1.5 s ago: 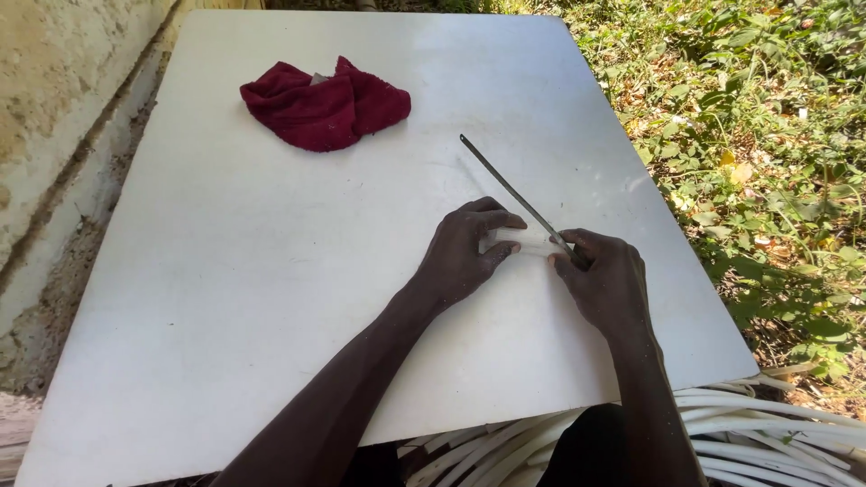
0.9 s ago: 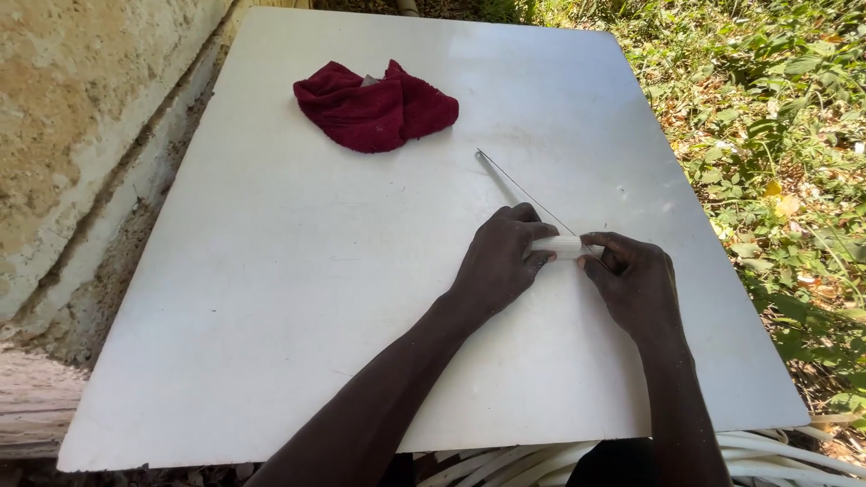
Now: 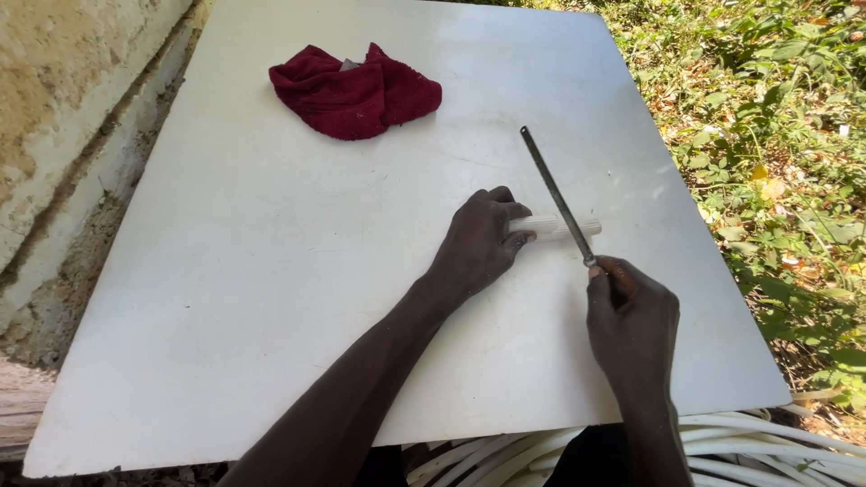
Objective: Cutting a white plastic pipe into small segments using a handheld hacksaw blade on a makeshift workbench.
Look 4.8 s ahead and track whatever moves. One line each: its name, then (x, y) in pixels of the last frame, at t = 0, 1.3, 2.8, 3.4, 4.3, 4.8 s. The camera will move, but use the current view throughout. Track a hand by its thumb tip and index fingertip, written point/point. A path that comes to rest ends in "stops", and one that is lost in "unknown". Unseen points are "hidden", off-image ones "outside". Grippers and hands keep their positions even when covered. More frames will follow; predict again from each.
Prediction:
hacksaw blade: (562, 206) (555, 222) (544, 209) (546, 207) (543, 197) (549, 219)
left hand: (527, 235)/(532, 214) (547, 241)/(551, 230) (542, 225)/(542, 209) (534, 252)/(541, 228) (537, 238)/(543, 227) (537, 243)/(544, 236)
right hand: (604, 273)/(590, 267) (573, 296)/(566, 287) (570, 277)/(564, 272) (568, 281)/(566, 273) (564, 274)/(558, 265) (570, 301)/(566, 292)

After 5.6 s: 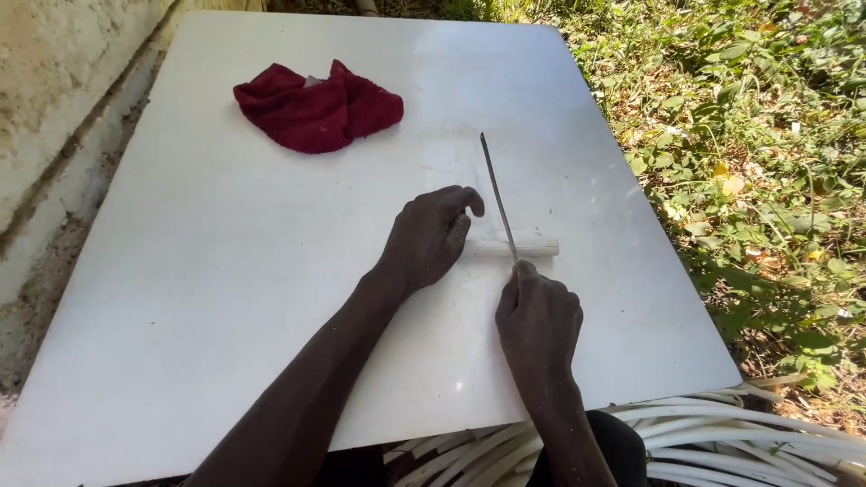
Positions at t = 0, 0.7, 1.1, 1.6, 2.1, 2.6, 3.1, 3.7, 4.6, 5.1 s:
hacksaw blade: (501, 207) (503, 217) (501, 212) (506, 231) (497, 207) (493, 191) (499, 200) (510, 240) (511, 239) (504, 217)
left hand: (461, 216)/(479, 218) (494, 254)/(499, 241) (492, 248)/(498, 234) (493, 246)/(500, 233) (492, 247)/(500, 234) (488, 248)/(497, 235) (491, 248)/(501, 232) (498, 246)/(487, 244) (500, 244)/(491, 237) (497, 251)/(505, 238)
right hand: (525, 277)/(523, 271) (527, 291)/(525, 285) (523, 286)/(523, 282) (529, 310)/(524, 311) (518, 274)/(518, 283) (513, 251)/(510, 262) (523, 272)/(520, 272) (534, 315)/(537, 337) (541, 317)/(530, 275) (525, 287)/(510, 248)

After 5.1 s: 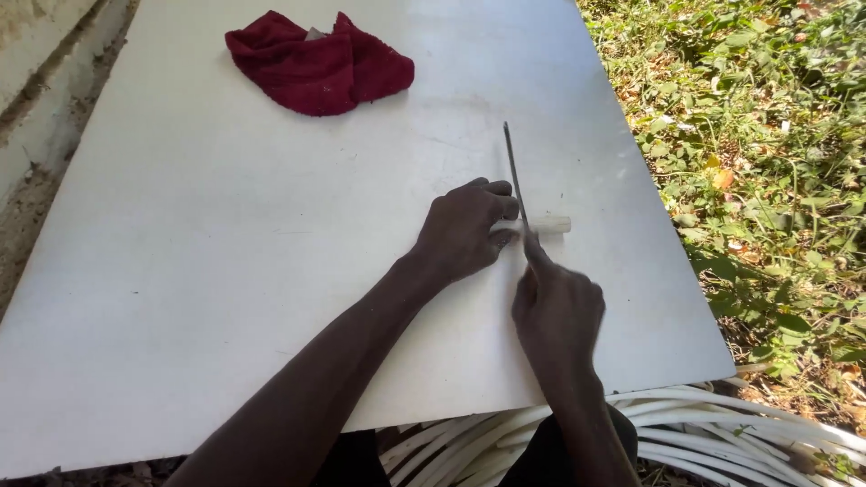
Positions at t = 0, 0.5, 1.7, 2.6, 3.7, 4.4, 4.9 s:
hacksaw blade: (520, 200) (506, 180) (511, 193) (514, 180) (518, 237) (504, 179) (513, 210)
short white plastic pipe: (526, 226) (520, 219) (516, 214) (523, 215) (516, 212) stops
left hand: (508, 235)/(517, 223) (504, 232)/(517, 217) (499, 226)/(508, 212) (502, 226)/(514, 214) (499, 217)/(496, 216) (492, 219)/(499, 204) (495, 218)/(499, 204)
right hand: (537, 274)/(524, 234) (523, 239)/(515, 204) (520, 269)/(514, 227) (525, 250)/(520, 211) (532, 332)/(524, 275) (517, 246)/(505, 209) (532, 290)/(521, 244)

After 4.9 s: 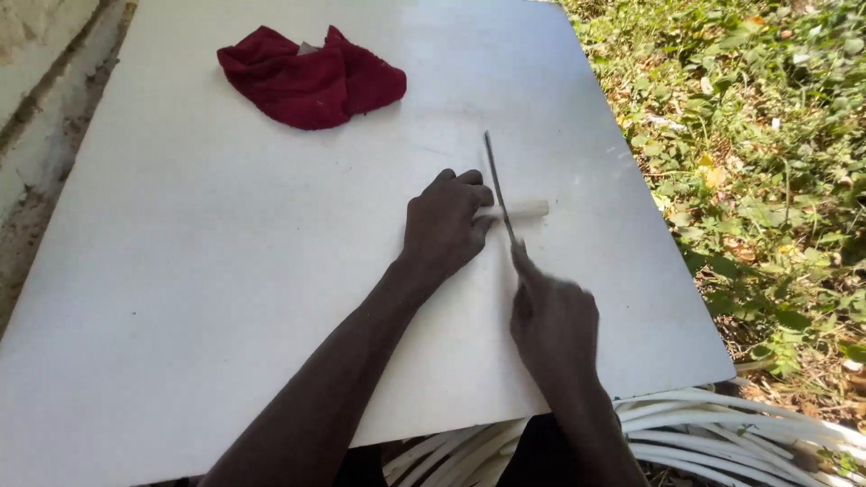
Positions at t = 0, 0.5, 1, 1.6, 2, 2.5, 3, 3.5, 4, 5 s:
hacksaw blade: (505, 214) (505, 238) (511, 235) (534, 224) (538, 226) (532, 195) (533, 212) (532, 186) (521, 229) (508, 223)
short white plastic pipe: (505, 211) (502, 214) (505, 211) (533, 200) (535, 195) (529, 197) (526, 192) (523, 202) (519, 199) (511, 194)
left hand: (488, 222)/(491, 208) (488, 221)/(486, 214) (495, 220)/(498, 206) (492, 182)/(497, 196) (540, 159)/(525, 208) (521, 163)/(526, 215) (514, 164)/(520, 201) (514, 169)/(518, 204) (508, 173)/(511, 208) (495, 168)/(502, 196)
right hand: (527, 292)/(514, 247) (530, 331)/(514, 275) (530, 321)/(525, 270) (541, 318)/(542, 269) (542, 310)/(537, 291) (532, 264)/(519, 276) (538, 286)/(515, 300) (533, 233)/(509, 249) (519, 308)/(497, 316) (504, 305)/(480, 317)

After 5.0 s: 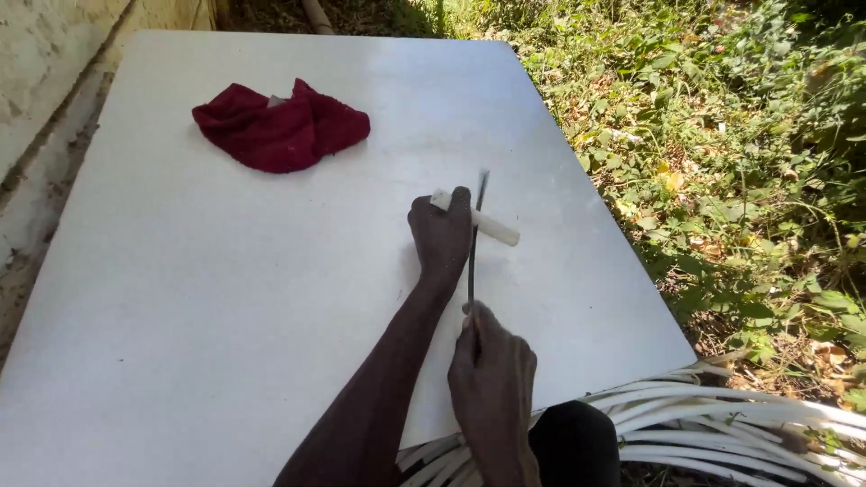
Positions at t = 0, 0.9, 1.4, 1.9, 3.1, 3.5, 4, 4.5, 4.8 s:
hacksaw blade: (472, 246) (492, 199) (480, 220) (482, 206) (475, 189) (479, 219) (497, 226) (487, 233) (485, 226)
left hand: (459, 197)/(469, 221) (497, 199)/(482, 238) (464, 183)/(464, 211) (472, 204)/(494, 237) (466, 192)/(469, 217) (466, 171)/(450, 225) (489, 213)/(481, 224) (472, 208)/(462, 217) (473, 210)/(464, 217)
right hand: (476, 321)/(456, 335) (505, 264)/(504, 248) (503, 291)/(489, 298) (500, 265)/(504, 294) (486, 260)/(480, 285) (500, 302)/(490, 301) (516, 308)/(512, 299) (503, 298)/(486, 309) (492, 286)/(479, 315)

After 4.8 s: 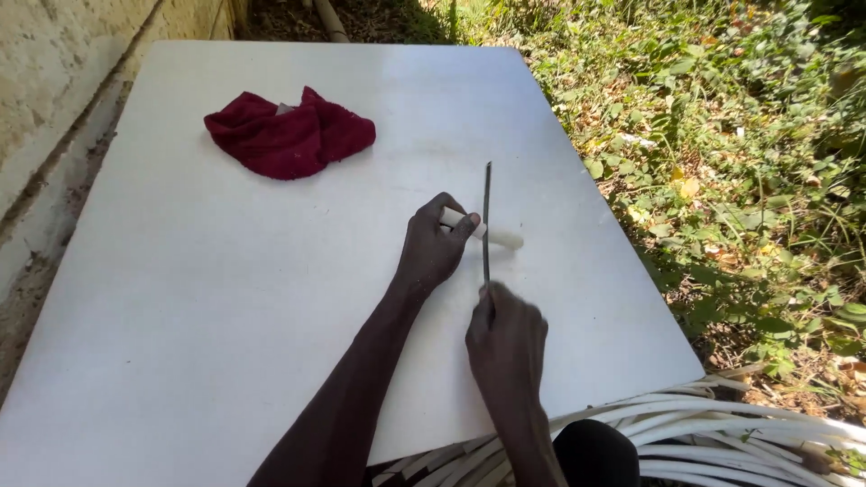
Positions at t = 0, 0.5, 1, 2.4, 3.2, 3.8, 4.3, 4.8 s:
hacksaw blade: (486, 234) (463, 251) (537, 208) (500, 193) (500, 189) (769, 373) outside outside
short white plastic pipe: (482, 230) (463, 219) (461, 219) (497, 244) (497, 244) (584, 285) outside hidden
white plastic pipe segment: hidden (500, 251) (529, 296) (515, 244) (515, 243) (603, 279) outside hidden
left hand: (475, 217)/(466, 224) (470, 209)/(462, 223) (470, 209)/(470, 216) (509, 238)/(506, 248) (511, 239)/(509, 242) (601, 275)/(585, 290) outside outside
right hand: (492, 294)/(479, 323) (480, 305)/(477, 335) (541, 282)/(530, 287) (514, 265)/(508, 269) (513, 262)/(504, 271) (741, 473)/(714, 445) outside outside

